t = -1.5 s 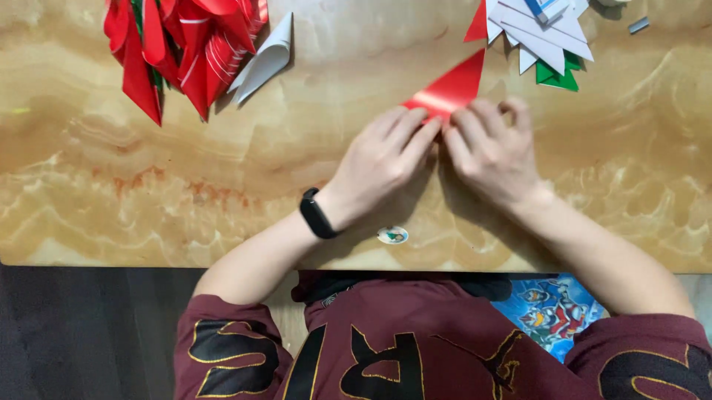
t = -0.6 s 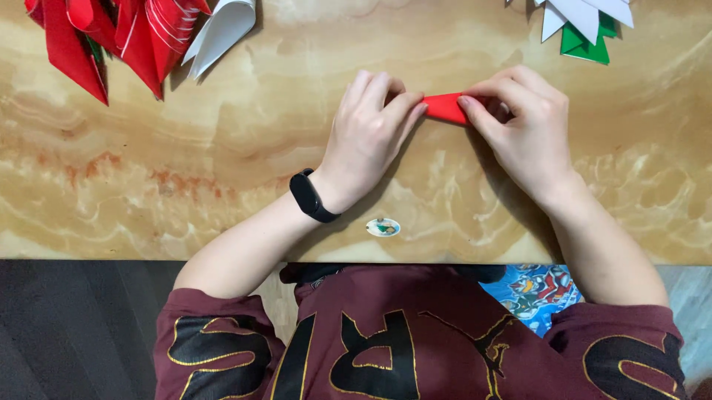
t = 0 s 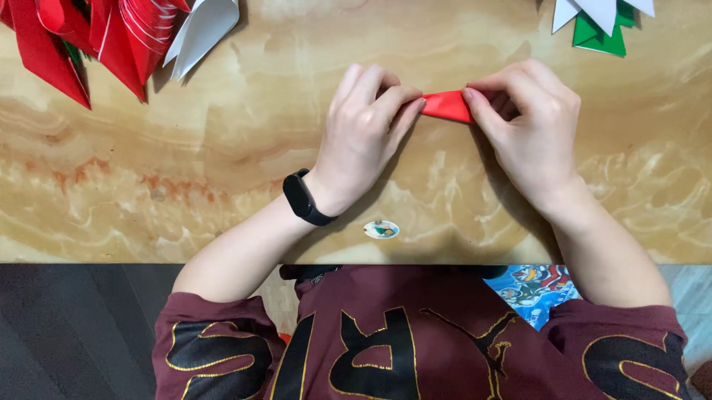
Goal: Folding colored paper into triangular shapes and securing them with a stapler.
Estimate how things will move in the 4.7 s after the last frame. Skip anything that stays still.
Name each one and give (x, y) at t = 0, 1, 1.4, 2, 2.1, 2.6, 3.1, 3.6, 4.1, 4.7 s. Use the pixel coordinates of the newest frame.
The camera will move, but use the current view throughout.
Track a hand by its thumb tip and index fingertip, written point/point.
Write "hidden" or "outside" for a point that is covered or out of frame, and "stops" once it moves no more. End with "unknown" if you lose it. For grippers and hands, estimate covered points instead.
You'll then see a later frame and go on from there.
red paper folded into a cone: (447, 106) (451, 106) (446, 105) (449, 98) (453, 96) (455, 101) (477, 87) (449, 51) stops
left hand: (419, 102)/(416, 95) (381, 93)/(368, 93) (421, 164)/(417, 105) (430, 168)/(426, 104) (436, 167)/(426, 104) (406, 153)/(398, 96) (453, 105)/(449, 84) (441, 90)/(442, 68) (446, 91)/(440, 89) (440, 78)/(427, 83)
right hand: (471, 92)/(476, 88) (444, 145)/(444, 103) (444, 146)/(441, 102) (435, 145)/(441, 98) (433, 148)/(441, 98) (479, 144)/(479, 117) (492, 130)/(507, 87) (478, 88)/(472, 57) (487, 100)/(473, 75) (478, 108)/(463, 75)

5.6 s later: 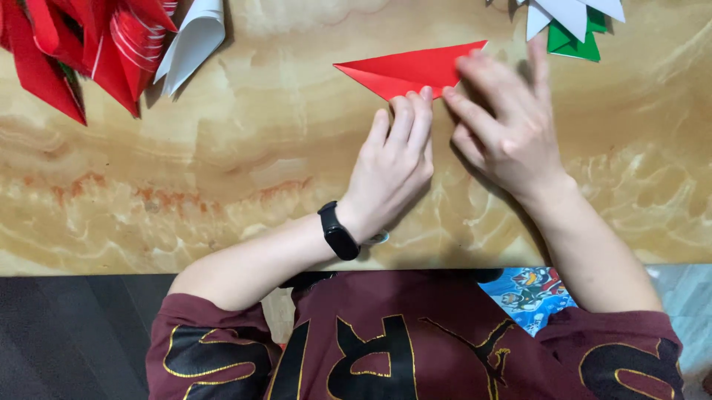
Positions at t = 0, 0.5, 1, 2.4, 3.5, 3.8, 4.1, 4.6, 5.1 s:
red paper folded into a cone: (414, 71) (417, 67) (444, 46) (487, 50) (543, 8) (559, 25) (563, 28) (560, 32) (584, 30)
left hand: (418, 138)/(420, 89) (390, 142)/(390, 96) (432, 62)/(430, 44) (463, 52)/(466, 38) (493, 62)/(491, 48) (470, 53)/(477, 35) (476, 81)/(485, 60) (473, 72)/(484, 49) (504, 101)/(509, 33)
right hand: (456, 116)/(449, 89) (457, 106)/(456, 83) (473, 96)/(490, 77) (491, 78)/(496, 64) (526, 37)/(507, 52) (515, 60)/(500, 74) (512, 74)/(503, 81) (502, 73)/(498, 60) (539, 61)/(543, 45)

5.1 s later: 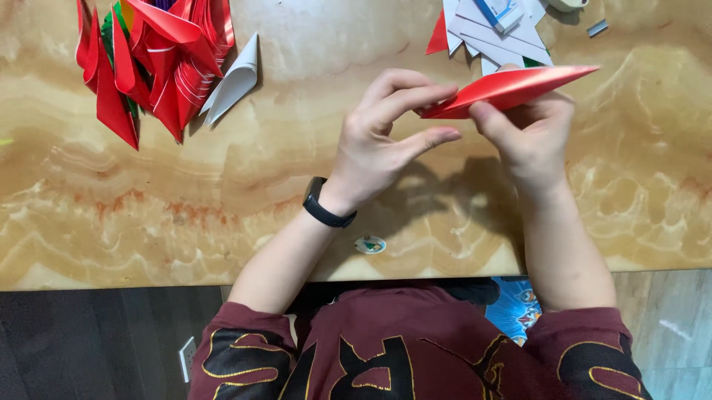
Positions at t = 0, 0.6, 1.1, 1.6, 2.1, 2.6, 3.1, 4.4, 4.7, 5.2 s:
red paper folded into a cone: (503, 89) (512, 97) (509, 89) (509, 89) (502, 86) (465, 53) (434, 33) (493, 79) (469, 51) (434, 34)
cream stapler: (567, 4) hidden hidden hidden hidden hidden hidden (476, 109) (462, 100) (571, 6)
left hand: (455, 137)/(450, 93) (441, 117)/(444, 104) (442, 120)/(445, 105) (448, 120)/(450, 105) (434, 111)/(437, 101) (404, 80)/(406, 69) (380, 68)/(382, 55) (443, 130)/(437, 85) (430, 113)/(422, 52) (409, 88)/(414, 56)
right hand: (482, 110)/(482, 100) (464, 117)/(460, 109) (474, 103)/(471, 109) (483, 101)/(474, 105) (453, 112)/(448, 115) (527, 49)/(522, 20) unknown

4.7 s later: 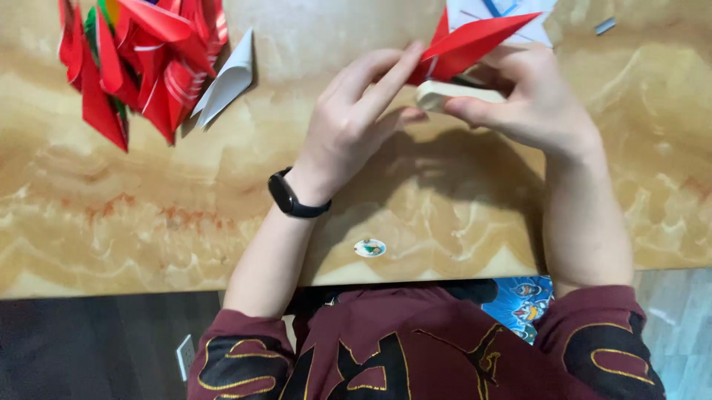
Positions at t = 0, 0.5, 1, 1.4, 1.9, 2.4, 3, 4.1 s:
red paper folded into a cone: (467, 46) (431, 28) (442, 69) (396, 68) (61, 77) hidden hidden (28, 66)
cream stapler: (458, 97) (567, 1) outside stops
left hand: (426, 110)/(418, 47) (404, 84)/(409, 51) (410, 97)/(412, 53) (391, 90)/(391, 49) (74, 66)/(53, 58) (101, 58)/(92, 56) (132, 59)/(125, 49) (437, 101)/(437, 100)
right hand: (454, 113)/(448, 68) (551, 8)/outside (431, 127)/(436, 109) (436, 114)/(422, 70) (446, 93)/(427, 57) (450, 91)/(431, 57) outside outside

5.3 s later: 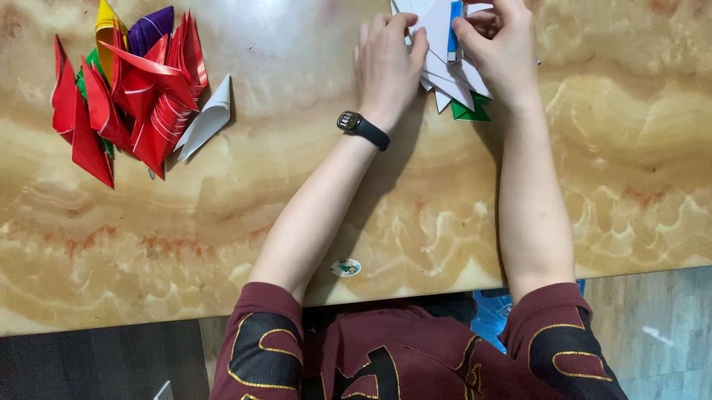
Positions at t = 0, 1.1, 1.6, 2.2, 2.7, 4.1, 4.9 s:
blue and white staple box: (458, 30) (435, 37) stops
red paper triangle with white back: hidden (379, 54) (412, 37) (367, 45) (382, 75) (420, 152) (398, 79)
spare white-backed red paper sheet: hidden hidden hidden hidden (389, 44) (428, 82) (417, 53)
left hand: (422, 35)/(414, 26) (342, 46)/(339, 20) (403, 86)/(398, 46) (350, 55)/(353, 60) (373, 77)/(367, 70) (403, 121)/(401, 106) (363, 87)/(366, 59)
right hand: (460, 28)/(464, 5) (411, 53)/(399, 46) (404, 59)/(400, 59) (407, 61)/(402, 88) (397, 60)/(416, 13) (450, 29)/(456, 30) (471, 42)/(475, 29)

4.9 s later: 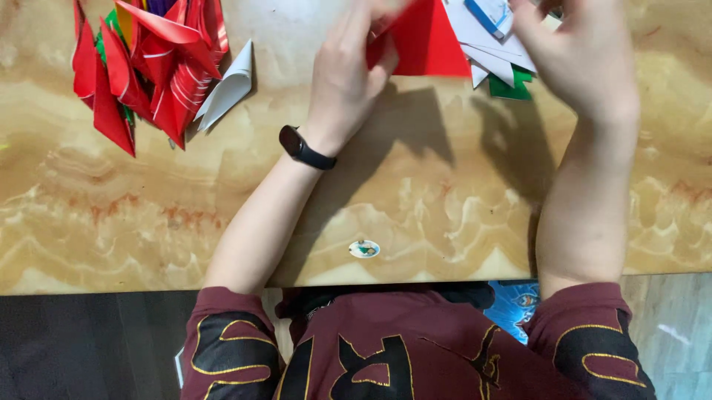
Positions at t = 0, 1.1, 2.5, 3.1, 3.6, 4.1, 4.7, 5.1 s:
red paper triangle with white back: (428, 47) (391, 113) (423, 82) (419, 78) (419, 80) (423, 77) stops
left hand: (387, 55)/(393, 22) (377, 143)/(378, 108) (439, 53)/(428, 59) (445, 56)/(430, 58) (439, 57)/(433, 54) (440, 66)/(436, 53) (439, 69)/(431, 57) (435, 65)/(434, 60)
right hand: (518, 5)/outside (406, 133)/(412, 130) (441, 34)/(448, 24) (449, 35)/(451, 24) (459, 30)/(457, 18) (470, 23)/(467, 9) (466, 21)/(465, 3) (463, 27)/(462, 6)

